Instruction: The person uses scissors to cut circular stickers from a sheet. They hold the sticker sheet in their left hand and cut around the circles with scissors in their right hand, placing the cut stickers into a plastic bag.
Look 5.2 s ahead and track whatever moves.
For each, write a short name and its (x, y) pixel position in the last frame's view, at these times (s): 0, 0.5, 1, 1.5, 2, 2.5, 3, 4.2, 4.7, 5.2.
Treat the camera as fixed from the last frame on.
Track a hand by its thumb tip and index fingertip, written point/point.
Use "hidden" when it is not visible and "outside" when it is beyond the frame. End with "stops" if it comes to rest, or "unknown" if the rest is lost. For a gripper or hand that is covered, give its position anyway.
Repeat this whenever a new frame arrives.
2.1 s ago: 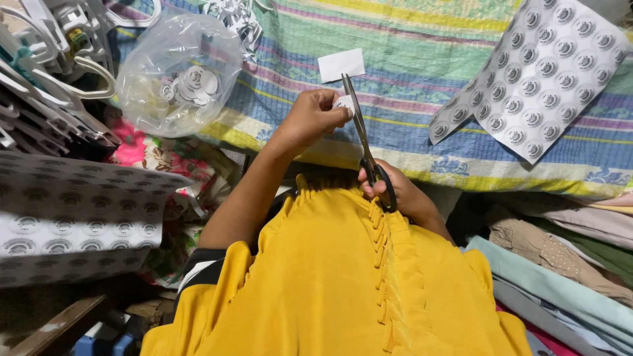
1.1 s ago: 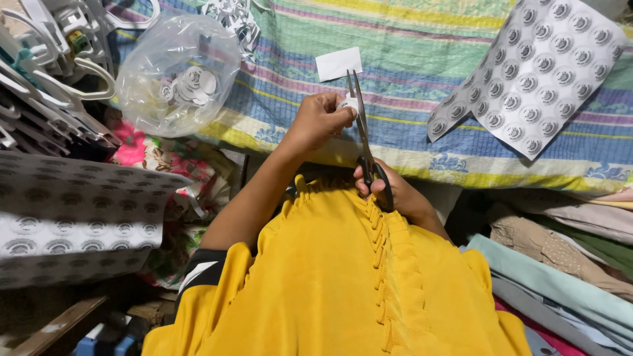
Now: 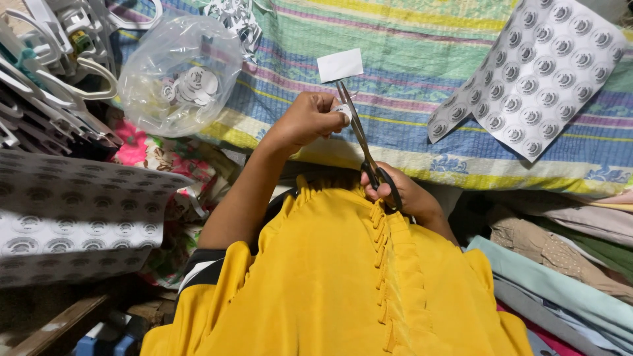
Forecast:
black-handled scissors: (369, 158) (369, 134) (365, 130) (367, 131) (368, 131) (368, 136) (368, 141) (382, 110) (357, 27) (410, 39)
round printed sticker: (342, 113) (349, 86) (350, 76) (352, 82) (351, 83) (346, 87) (342, 93) (309, 98) (152, 80) hidden
curled white paper trimming: hidden hidden hidden hidden (371, 70) (371, 75) (364, 79) (381, 57) stops
left hand: (345, 121)/(338, 124) (345, 94)/(341, 98) (355, 77)/(352, 86) (359, 87)/(354, 94) (357, 89)/(353, 95) (351, 96)/(345, 100) (343, 102)/(340, 106) (306, 107)/(307, 100) (161, 91)/(141, 72) (207, 50)/(213, 55)
right hand: (382, 191)/(360, 180) (374, 170)/(357, 163) (363, 164)/(353, 154) (383, 173)/(349, 163) (382, 170)/(356, 160) (384, 172)/(360, 163) (382, 177)/(361, 168) (367, 146)/(377, 128) (337, 62)/(365, 48) (385, 52)/(406, 46)

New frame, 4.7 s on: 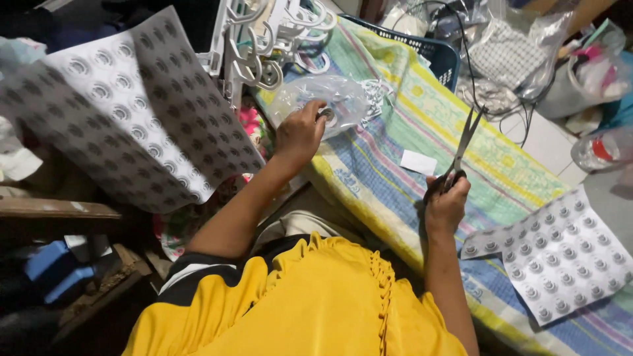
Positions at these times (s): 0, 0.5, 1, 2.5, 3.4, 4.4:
black-handled scissors: (456, 163) (487, 190) (512, 203) (507, 194) (500, 194) (497, 192)
small white sticker piece: (418, 163) (418, 163) (439, 172) (436, 178) (414, 88) (417, 115)
left hand: (324, 122)/(324, 106) (362, 120)/(364, 124) (428, 178)/(440, 151) (435, 195)/(435, 172) (406, 94)/(400, 70) (406, 116)/(404, 114)
right hand: (431, 175)/(453, 178) (465, 189)/(482, 193) (493, 195)/(500, 199) (483, 192)/(488, 193) (476, 194)/(480, 195) (471, 194)/(478, 196)

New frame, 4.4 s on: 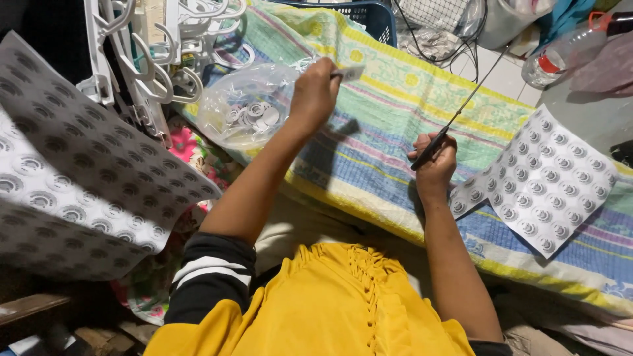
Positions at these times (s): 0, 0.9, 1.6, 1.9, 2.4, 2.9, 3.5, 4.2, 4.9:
black-handled scissors: (447, 127) (451, 122) (411, 226) (408, 226) (406, 218) (406, 216) (413, 213) (441, 194) (439, 119)
small white sticker piece: (347, 73) (355, 79) (395, 143) (403, 169) (401, 175) (399, 175) (386, 174) (382, 173) (415, 53)
square single-sticker piece: hidden hidden hidden hidden (421, 175) (418, 175) (374, 157) (329, 139) (329, 139)
left hand: (336, 77)/(334, 75) (348, 83)/(342, 84) (384, 148)/(381, 155) (395, 172)/(390, 178) (395, 177)/(391, 184) (394, 177)/(389, 185) (390, 173)/(386, 178) (380, 177)/(368, 160) (426, 56)/(422, 55)
right hand: (424, 137)/(430, 137) (427, 135)/(432, 135) (410, 261)/(396, 239) (407, 262)/(394, 244) (410, 252)/(395, 239) (409, 247)/(397, 243) (414, 235)/(404, 238) (441, 223)/(410, 212) (439, 139)/(414, 139)

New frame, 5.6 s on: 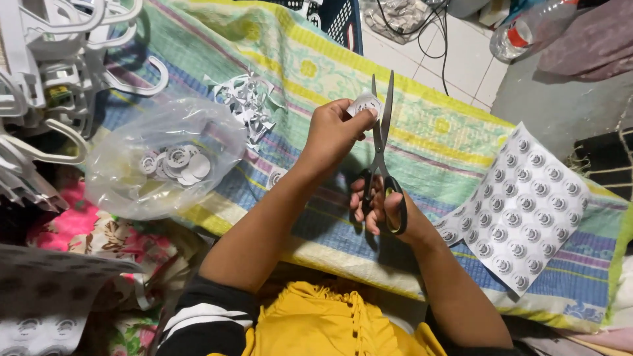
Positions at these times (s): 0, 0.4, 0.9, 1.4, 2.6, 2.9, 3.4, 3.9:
left hand: (376, 114)/(373, 118) (376, 119)/(374, 125) (376, 120)/(373, 123) (375, 118)/(371, 121) (365, 116)/(364, 123) (365, 116)/(363, 122) (363, 114)/(359, 121) (360, 116)/(354, 119)
right hand: (404, 193)/(356, 184) (403, 188)/(362, 184) (401, 185)/(365, 184) (401, 184)/(367, 185) (398, 185)/(370, 187) (397, 186)/(369, 188) (404, 187)/(374, 190) (404, 189)/(375, 193)

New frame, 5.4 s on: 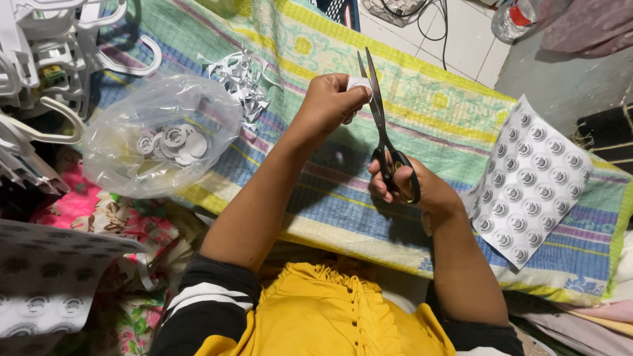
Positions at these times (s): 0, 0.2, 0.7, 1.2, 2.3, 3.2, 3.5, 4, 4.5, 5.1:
black-handled scissors: (383, 133) (383, 133) (383, 134) (381, 130) (381, 129) (378, 122) (380, 119) (377, 124) stops
small white sticker piece: (359, 86) (358, 86) (355, 86) (358, 79) (354, 80) (353, 73) (359, 71) (357, 70) (357, 72) (359, 77)
left hand: (364, 98)/(359, 100) (364, 97)/(360, 99) (362, 97)/(358, 99) (366, 86)/(361, 92) (363, 92)/(356, 92) (362, 82)/(362, 83) (365, 78)/(365, 82) (367, 75)/(360, 83) (367, 79)/(363, 85) (368, 83)/(365, 89)
right hand: (407, 169)/(373, 172) (405, 168)/(373, 173) (407, 169)/(380, 173) (397, 162)/(372, 167) (402, 162)/(376, 169) (395, 150)/(371, 159) (397, 147)/(369, 156) (392, 150)/(365, 160) (396, 166)/(358, 166) (395, 159)/(362, 160)

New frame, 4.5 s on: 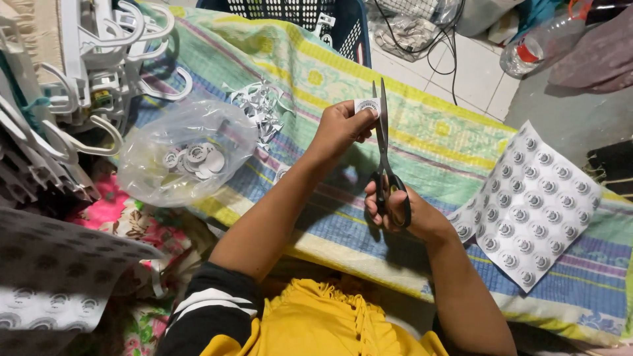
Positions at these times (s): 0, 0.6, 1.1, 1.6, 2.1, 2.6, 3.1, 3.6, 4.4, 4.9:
left hand: (376, 114)/(372, 119) (377, 117)/(375, 122) (375, 117)/(373, 121) (374, 118)/(371, 122) (366, 120)/(363, 121) (372, 112)/(368, 118) (373, 117)/(367, 120) (370, 121)/(366, 121) (360, 120)/(354, 117) (362, 118)/(356, 117)

